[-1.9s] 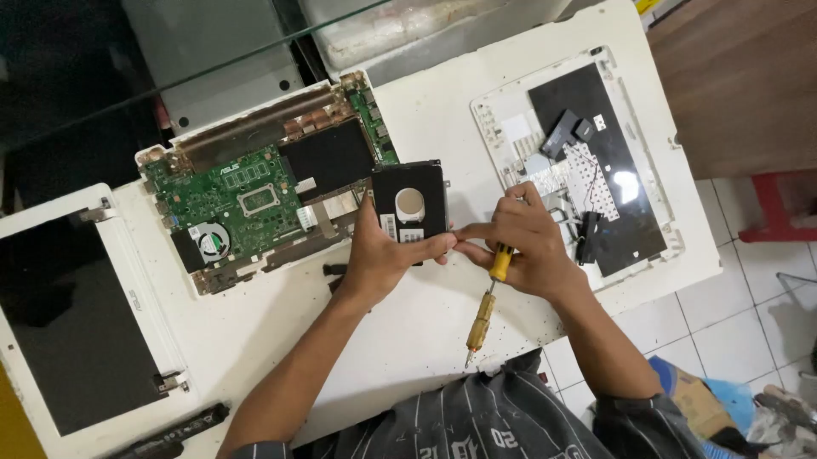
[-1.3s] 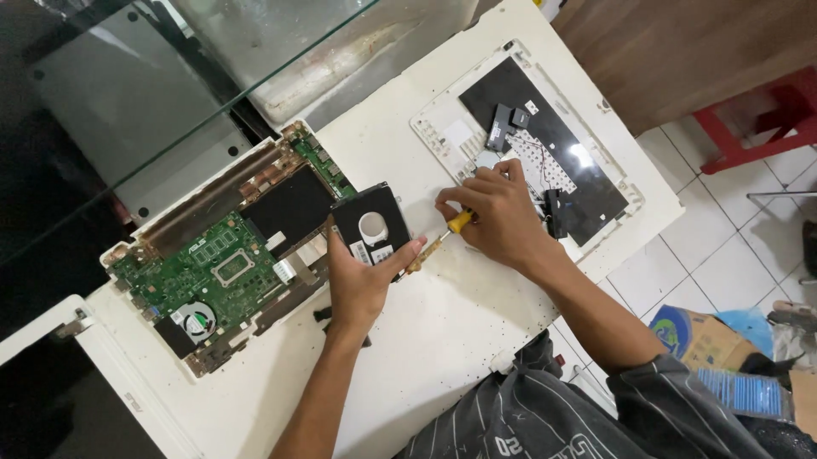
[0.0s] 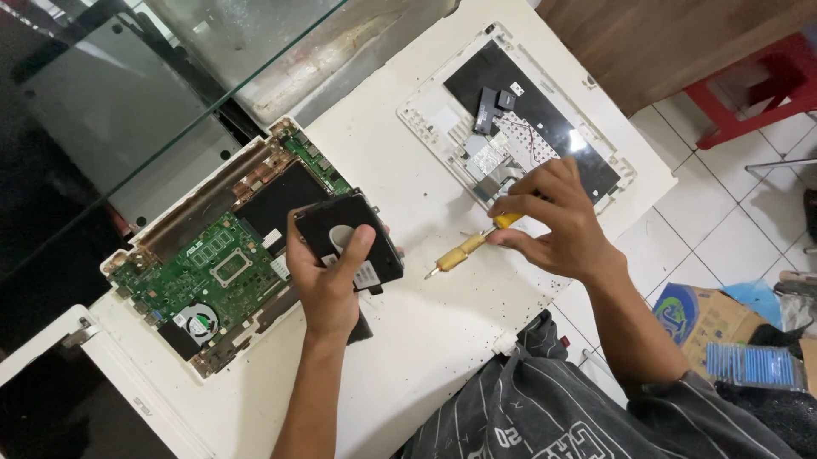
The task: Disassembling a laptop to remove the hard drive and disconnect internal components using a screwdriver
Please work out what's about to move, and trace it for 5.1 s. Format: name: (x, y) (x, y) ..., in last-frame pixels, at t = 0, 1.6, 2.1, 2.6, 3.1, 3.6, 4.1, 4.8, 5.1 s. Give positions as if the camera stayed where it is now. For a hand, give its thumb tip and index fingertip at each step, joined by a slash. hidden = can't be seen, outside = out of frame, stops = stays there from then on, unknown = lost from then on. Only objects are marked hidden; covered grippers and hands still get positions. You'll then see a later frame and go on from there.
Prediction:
black laptop hard drive: (349, 241) (359, 314) (345, 315) (317, 315) (279, 339) (238, 364) (215, 368) (265, 339) (181, 372)
yellow-handled screwdriver: (490, 231) (367, 290) (348, 297) (321, 300) (285, 331) (252, 354) (229, 353) (276, 319) (190, 347)
translucent plastic compartment box: hidden hidden hidden (530, 130) (396, 240) (386, 269) (421, 357) (402, 382) (427, 278)
left hand: (375, 229)/(346, 213) (368, 304)/(353, 255) (353, 303)/(340, 257) (316, 300)/(310, 266) (280, 328)/(279, 299) (231, 345)/(231, 315) (201, 345)/(198, 315) (242, 318)/(243, 295) (130, 376)/(153, 339)

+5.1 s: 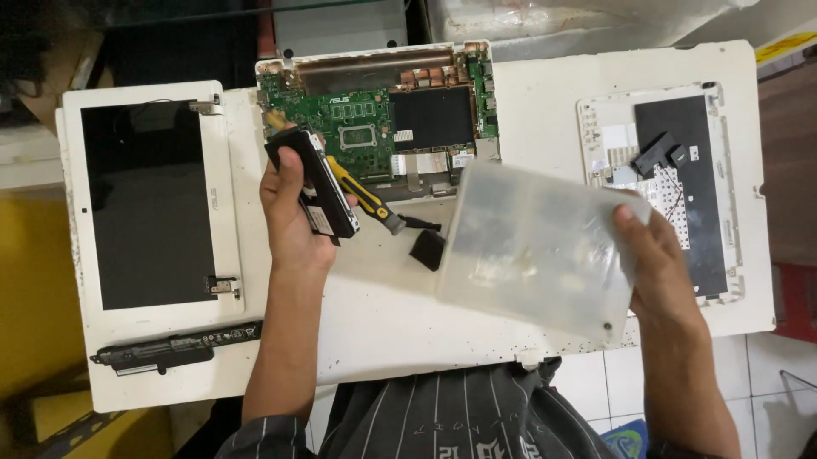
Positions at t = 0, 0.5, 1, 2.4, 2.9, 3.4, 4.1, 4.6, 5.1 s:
black laptop hard drive: (315, 185) (283, 199) (236, 183) (359, 205) (405, 222) (356, 209) (396, 225) stops
yellow-handled screwdriver: (334, 170) (299, 179) (242, 162) (371, 197) (415, 214) (371, 199) (478, 207) (522, 237) (518, 236)
translucent plastic compartment box: (541, 252) (361, 90) (140, 15) hidden hidden hidden hidden hidden hidden
left hand: (289, 157)/(307, 143) (256, 173)/(266, 147) (198, 157)/(216, 134) (371, 172)/(365, 153) (425, 195)/(415, 176) (382, 182)/(378, 164) (413, 206)/(404, 183) (413, 217)/(398, 176) (412, 216)/(397, 178)
right hand: (616, 213)/(607, 203) (467, 96)/(453, 96) (243, 14)/(276, 30) (521, 172)/(508, 168) (556, 258)/(558, 250) (529, 236)/(532, 236) (508, 234)/(491, 227) (548, 250)/(538, 232) (543, 245)/(533, 229)

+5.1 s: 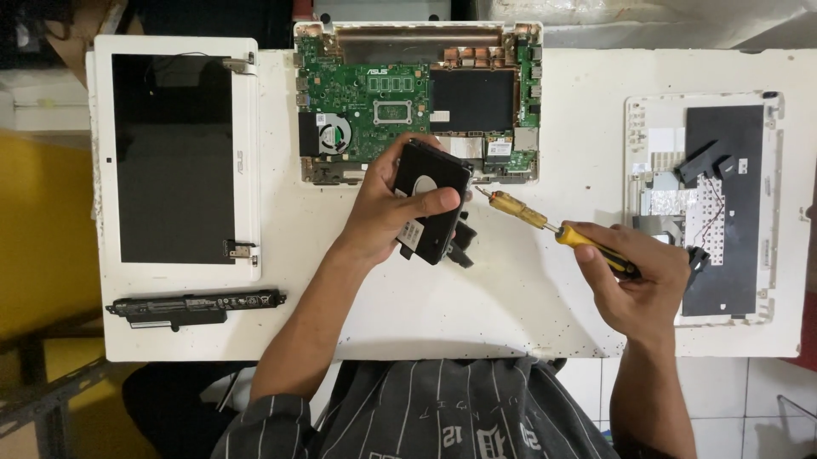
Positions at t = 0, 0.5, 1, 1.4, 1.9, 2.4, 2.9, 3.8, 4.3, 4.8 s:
black laptop hard drive: (431, 201) (432, 208) (430, 214) (438, 222) (420, 222) (407, 220) (396, 222) (394, 220) (400, 223) (401, 226)
yellow-handled screwdriver: (557, 231) (559, 233) (552, 246) (553, 259) (533, 259) (522, 249) (513, 247) (512, 244) (518, 245) (515, 251)
left hand: (452, 198)/(437, 157) (456, 207)/(440, 164) (459, 225)/(443, 177) (469, 249)/(453, 191) (446, 235)/(438, 189) (432, 226)/(419, 187) (421, 226)/(412, 186) (421, 223)/(410, 187) (420, 230)/(413, 192) (420, 233)/(414, 193)
right hand: (584, 244)/(574, 225) (586, 247)/(574, 231) (585, 256)/(561, 259) (566, 276)/(558, 257) (566, 270)/(535, 273) (554, 264)/(538, 249) (530, 267)/(546, 239) (543, 264)/(547, 234) (555, 256)/(544, 243) (539, 268)/(532, 251)

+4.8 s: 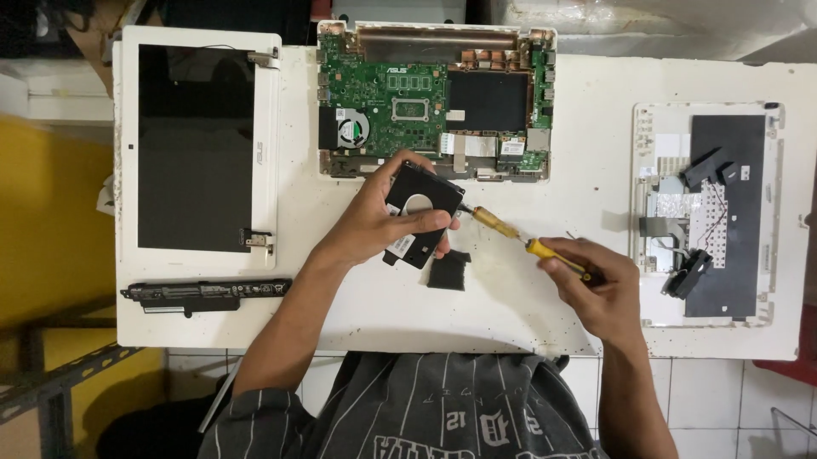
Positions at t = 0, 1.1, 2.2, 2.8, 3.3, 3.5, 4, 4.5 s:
left hand: (440, 220)/(435, 182) (448, 225)/(442, 185) (446, 239)/(443, 199) (440, 235)/(435, 194) stops
right hand: (551, 260)/(543, 244) (562, 250)/(541, 235) (548, 274)/(545, 252) (539, 271)/(538, 250) (542, 260)/(526, 279) (530, 277)/(530, 257) (535, 270)/(532, 254) (549, 262)/(525, 266)

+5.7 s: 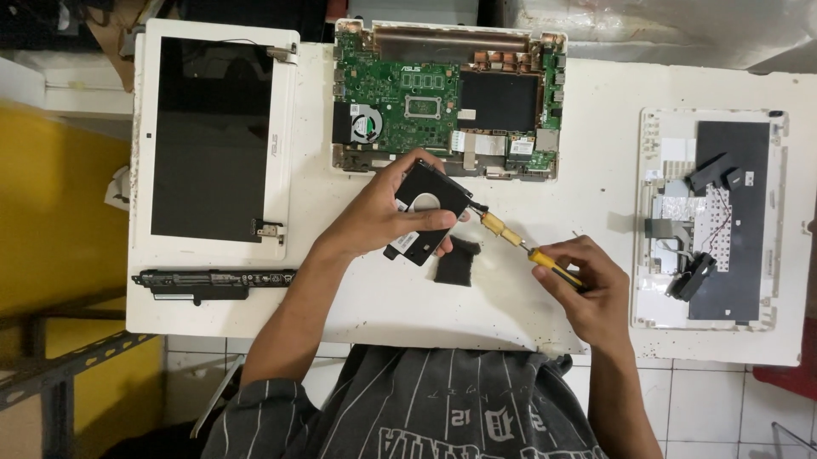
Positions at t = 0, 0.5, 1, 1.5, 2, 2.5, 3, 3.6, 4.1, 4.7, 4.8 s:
black laptop hard drive: (429, 210) (430, 214) (431, 212) (427, 212) (428, 211) (425, 211) (426, 213) (424, 212) (466, 235) (492, 231) (494, 231)
yellow-handled screwdriver: (530, 252) (529, 255) (530, 254) (526, 258) (528, 256) (526, 255) (525, 258) (531, 257) (536, 221) (587, 207) (613, 197)
left hand: (447, 216)/(442, 183) (447, 217)/(444, 182) (451, 223)/(451, 186) (452, 227)/(452, 188) (451, 224)/(450, 187) (451, 226)/(449, 189) (451, 230)/(451, 191) (450, 228)/(448, 190) (488, 254)/(487, 212) (513, 246)/(509, 214) (514, 246)/(509, 213)
right hand: (533, 269)/(541, 247) (532, 270)/(542, 249) (537, 269)/(541, 250) (542, 270)/(523, 266) (532, 268)/(525, 265) (540, 268)/(529, 262) (535, 266)/(531, 255) (534, 269)/(544, 250) (506, 242)/(512, 236) (563, 222)/(564, 226) (588, 214)/(590, 219)

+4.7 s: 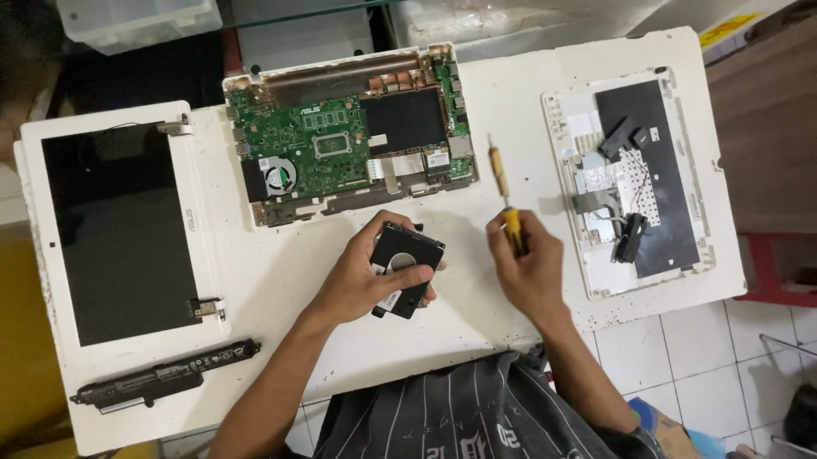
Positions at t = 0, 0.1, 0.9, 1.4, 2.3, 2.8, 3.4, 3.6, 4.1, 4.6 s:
black laptop hard drive: (405, 269) (407, 268) (419, 263) (407, 269) (312, 315) (316, 310) stops
yellow-handled screwdriver: (508, 208) (530, 192) (510, 239) (489, 233) (492, 235) (497, 240) (497, 259) (520, 266) (505, 285) (520, 280)
thin metal drive bracket: hidden hidden (447, 265) (445, 269) (454, 276) (454, 285) (456, 290) (426, 274) (442, 290) (426, 286)
left hand: (434, 275)/(425, 243) (435, 275)/(424, 242) (455, 267)/(432, 232) (432, 263)/(410, 232) (325, 275)/(304, 282) (330, 271)/(291, 264) (459, 316)/(455, 303) (432, 303)/(426, 290) (438, 322)/(433, 307) (420, 316)/(419, 302)
right hand: (490, 228)/(493, 231) (512, 213)/(516, 217) (476, 259)/(479, 255) (453, 260)/(457, 256) (463, 265)/(465, 263) (465, 267)/(465, 265) (467, 284)/(466, 282) (511, 278)/(511, 271) (502, 293)/(511, 282) (514, 289)/(525, 273)

